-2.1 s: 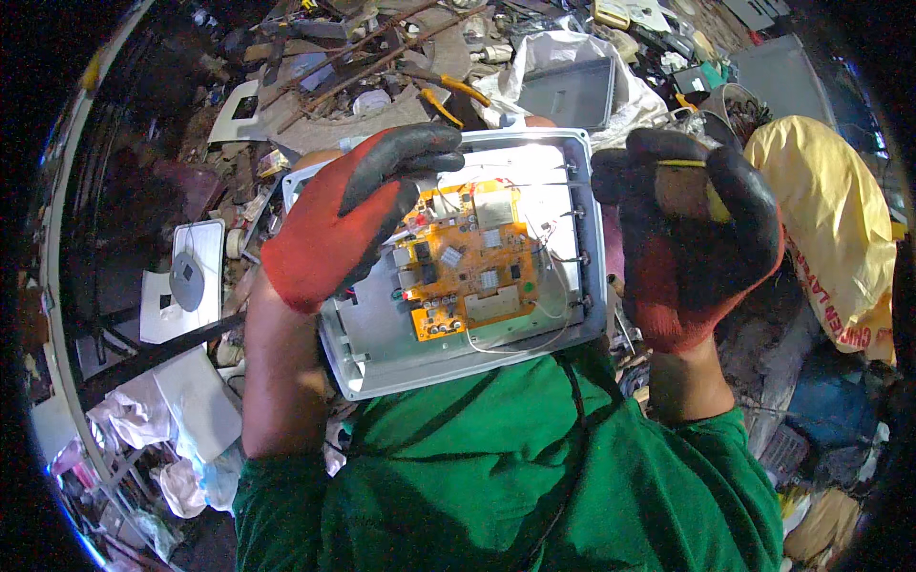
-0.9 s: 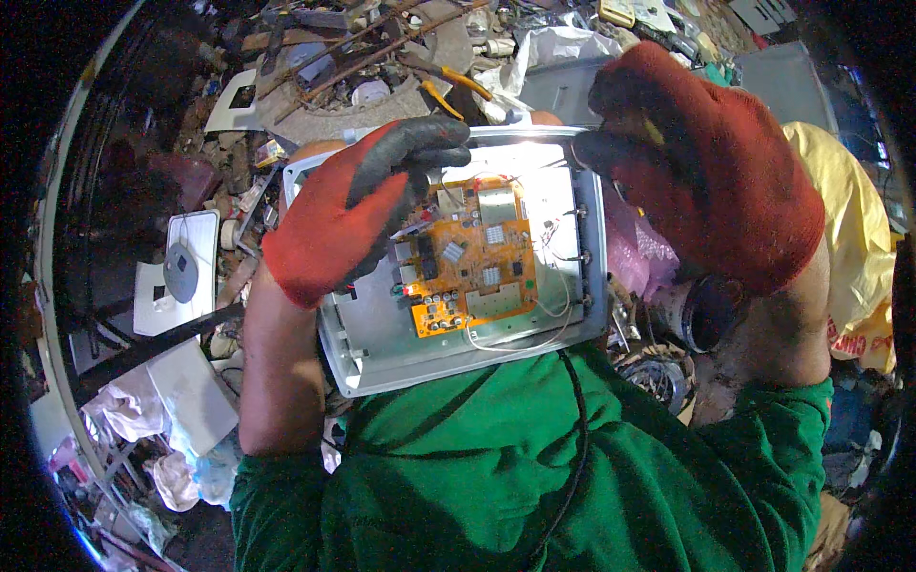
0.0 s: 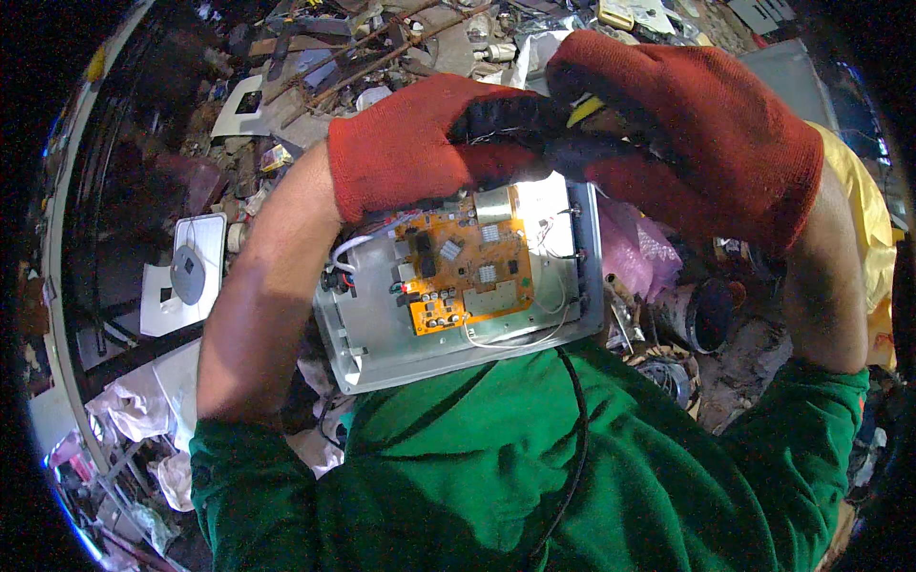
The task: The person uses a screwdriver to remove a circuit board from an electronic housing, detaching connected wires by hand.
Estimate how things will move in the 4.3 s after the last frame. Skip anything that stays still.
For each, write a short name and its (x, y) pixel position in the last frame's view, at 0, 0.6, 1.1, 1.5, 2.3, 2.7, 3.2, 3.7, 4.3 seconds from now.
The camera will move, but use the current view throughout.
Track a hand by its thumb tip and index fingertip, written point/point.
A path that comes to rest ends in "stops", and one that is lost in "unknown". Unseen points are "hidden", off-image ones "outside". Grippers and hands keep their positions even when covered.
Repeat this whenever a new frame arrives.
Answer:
yellow and black screwdriver: (572, 119) (566, 122) (559, 125) hidden hidden (543, 120) (561, 125) (638, 132) (670, 181)
left hand: (529, 176)/(555, 136) (548, 201)/(566, 144) (558, 186)/(570, 141) (545, 186)/(557, 142) (514, 176)/(524, 151) (528, 173)/(530, 139) (537, 178)/(537, 143) (478, 183)/(506, 168) (481, 177)/(507, 174)
right hand: (624, 156)/(584, 89) (623, 176)/(574, 129) (605, 173)/(561, 109) (612, 205)/(562, 149) (592, 195)/(539, 103) (581, 179)/(542, 66) (597, 162)/(590, 60) (695, 197)/(705, 68) (710, 224)/(730, 131)

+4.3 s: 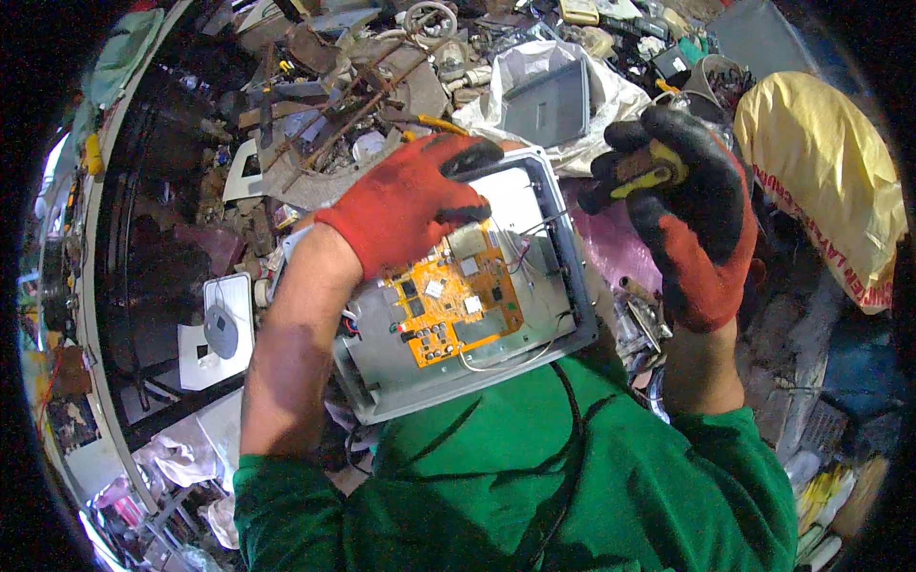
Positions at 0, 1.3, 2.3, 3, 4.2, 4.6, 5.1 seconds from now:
yellow and black screwdriver: (611, 189) (537, 173) (495, 183) (490, 180) (502, 172) (528, 162) (413, 215)
left hand: (456, 217)/(479, 209) (443, 217)/(485, 186) (465, 220)/(486, 190) (471, 208)/(489, 180) (457, 211)/(480, 187) (422, 202)/(436, 186) (358, 271)/(352, 199)
right hand: (661, 223)/(667, 115) (577, 225)/(594, 90) (551, 206)/(503, 104) (552, 195)/(468, 123) (537, 178)/(510, 71) (621, 213)/(647, 68) (432, 235)/(426, 147)

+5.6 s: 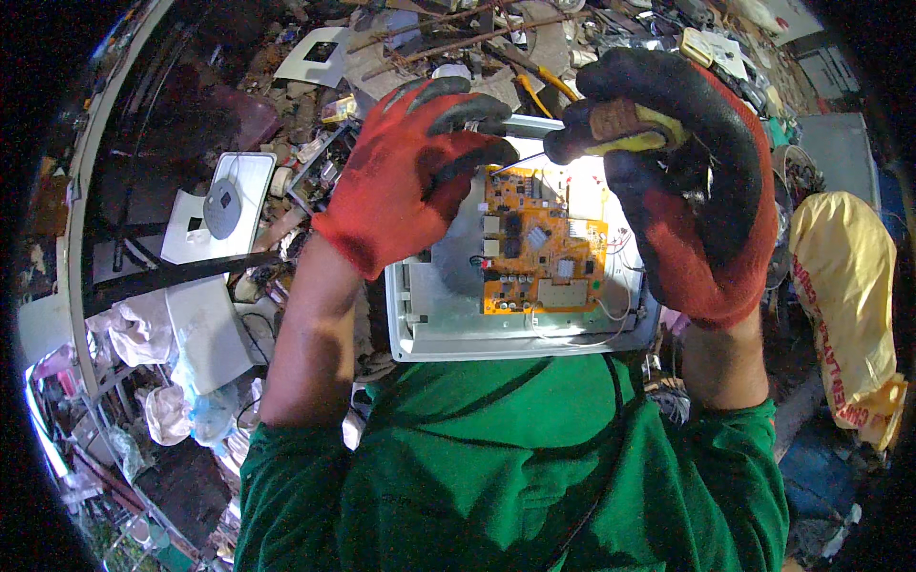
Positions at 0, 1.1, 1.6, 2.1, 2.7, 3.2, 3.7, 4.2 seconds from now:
yellow and black screwdriver: (577, 139) (536, 130) (541, 135) hidden hidden hidden (497, 127) (607, 111)
left hand: (458, 177)/(488, 142) (467, 186)/(495, 146) (471, 183)/(505, 151) (477, 183)/(503, 142) (466, 184)/(460, 133) (471, 200)/(475, 135) (489, 166)/(486, 103) (459, 182)/(479, 125)
right hand: (620, 158)/(613, 68) (587, 182)/(533, 49) (607, 181)/(530, 65) (605, 181)/(476, 152) (566, 159)/(452, 98) (577, 179)/(490, 93) (554, 157)/(472, 58) (703, 143)/(681, 17)

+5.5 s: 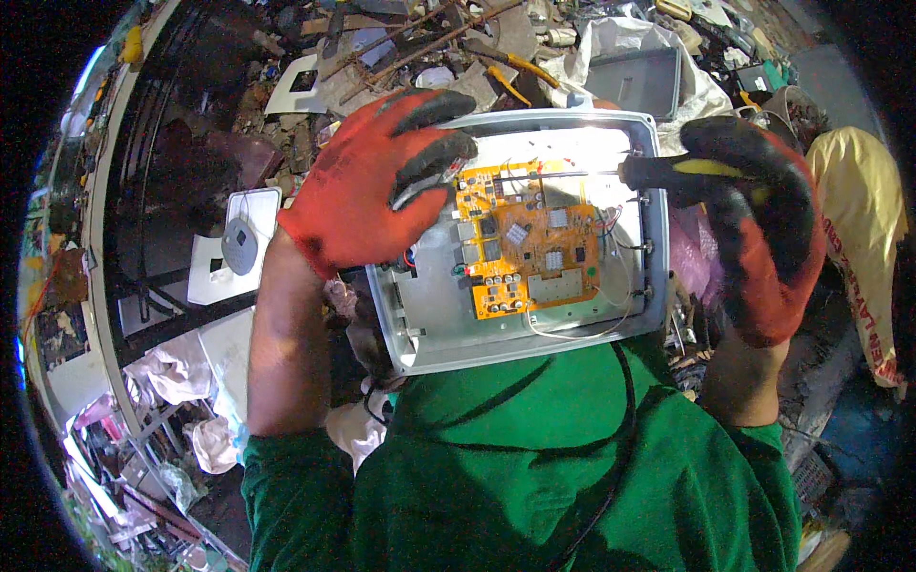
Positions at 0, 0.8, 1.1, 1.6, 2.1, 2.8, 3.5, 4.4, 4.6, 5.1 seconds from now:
gray electronic housing with orange circuit board: (512, 245) (512, 243) (513, 242) (507, 248) (502, 239) (499, 240) (510, 226) (512, 226) (511, 227) (508, 232)
yellow and black screwdriver: (644, 172) (614, 149) (632, 143) (584, 359) (572, 349) (512, 393) (531, 391) (514, 390) (513, 388) (517, 381)
left hand: (432, 187)/(457, 133) (450, 183)/(460, 141) (470, 160)/(474, 121) (445, 262)/(492, 224) (451, 301)/(493, 296) (459, 318)/(477, 291) (486, 375)/(505, 350) (492, 364)/(491, 352) stops
right hand: (742, 206)/(728, 123) (690, 187)/(681, 110) (717, 206)/(728, 117) (641, 424)/(632, 350) (621, 414)/(615, 376) (544, 438)/(498, 451) (528, 472)/(524, 457) (507, 464)/(553, 456) (514, 467)/(550, 448) (511, 476)/(526, 427)

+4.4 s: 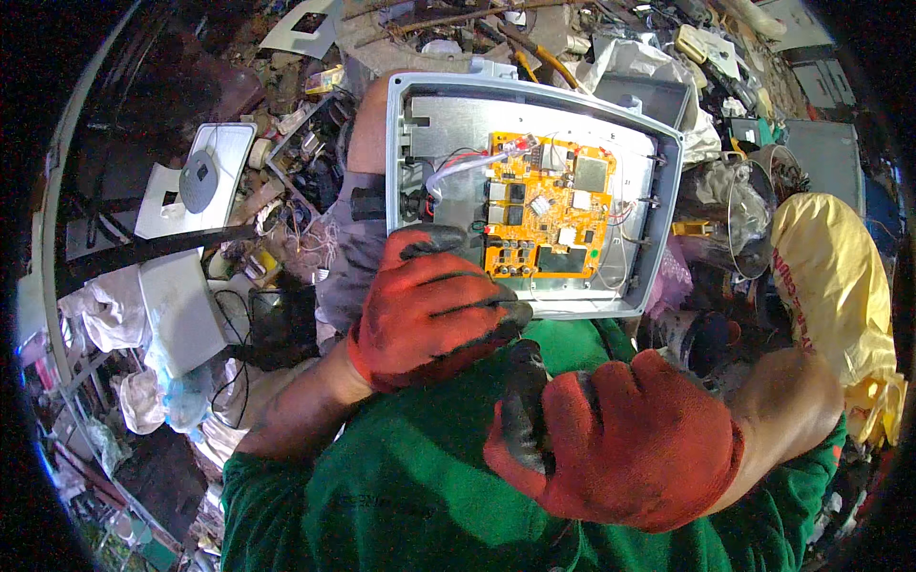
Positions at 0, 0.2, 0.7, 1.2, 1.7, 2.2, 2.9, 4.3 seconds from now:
gray electronic housing with orange circuit board: (531, 199) (529, 200) (528, 203) (521, 197) (500, 196) (505, 198) (519, 211) (533, 203)
yellow and black screwdriver: (530, 357) (527, 356) (535, 348) (577, 331) (551, 335) (548, 323) (524, 372) (483, 390)
left hand: (482, 334)/(489, 320) (479, 333)/(484, 321) (487, 334)/(487, 315) (524, 325)/(531, 309) (520, 337)/(538, 317) (522, 338)/(534, 318) (490, 342)/(498, 318) (459, 328)/(450, 302)
right hand: (511, 436)/(572, 425) (519, 440)/(569, 417) (517, 449)/(545, 395) (573, 374)/(571, 344) (534, 364)/(564, 350) (553, 384)/(566, 356) (539, 459)/(504, 467) (513, 396)/(503, 371)

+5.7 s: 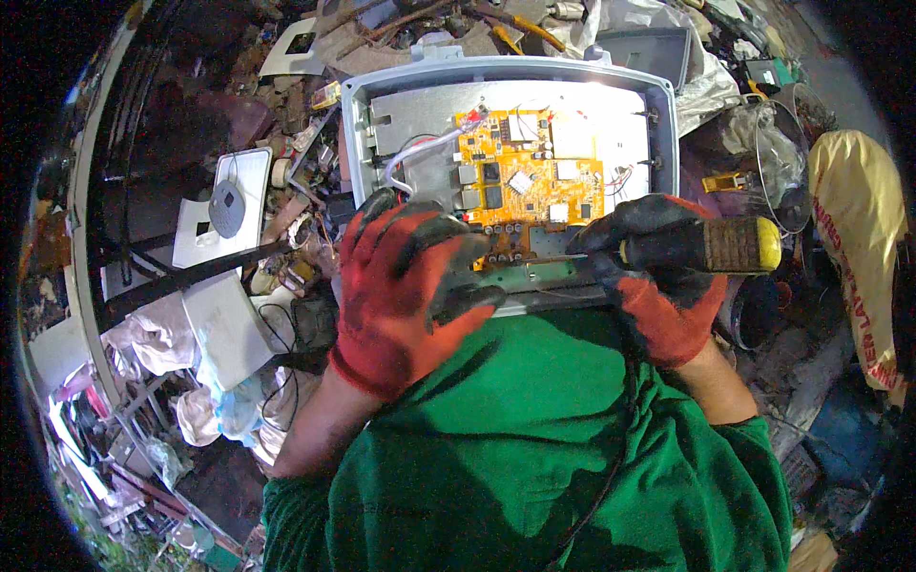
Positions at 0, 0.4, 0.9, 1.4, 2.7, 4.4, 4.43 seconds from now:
yellow and black screwdriver: (644, 250) (686, 249) (734, 211) (713, 226) (685, 309) (669, 321) (677, 311)
left hand: (470, 309)/(465, 245) (467, 277)/(474, 237) (429, 113)/(430, 73) (422, 105)/(431, 64) (494, 283)/(512, 172) (491, 212)/(541, 179) (494, 212)/(546, 178)
right hand: (605, 292)/(638, 196) (647, 287)/(686, 201) (718, 240)/(760, 215) (687, 249)/(739, 209) (644, 307)/(644, 278) (646, 332)/(653, 295) (646, 328)/(655, 288)

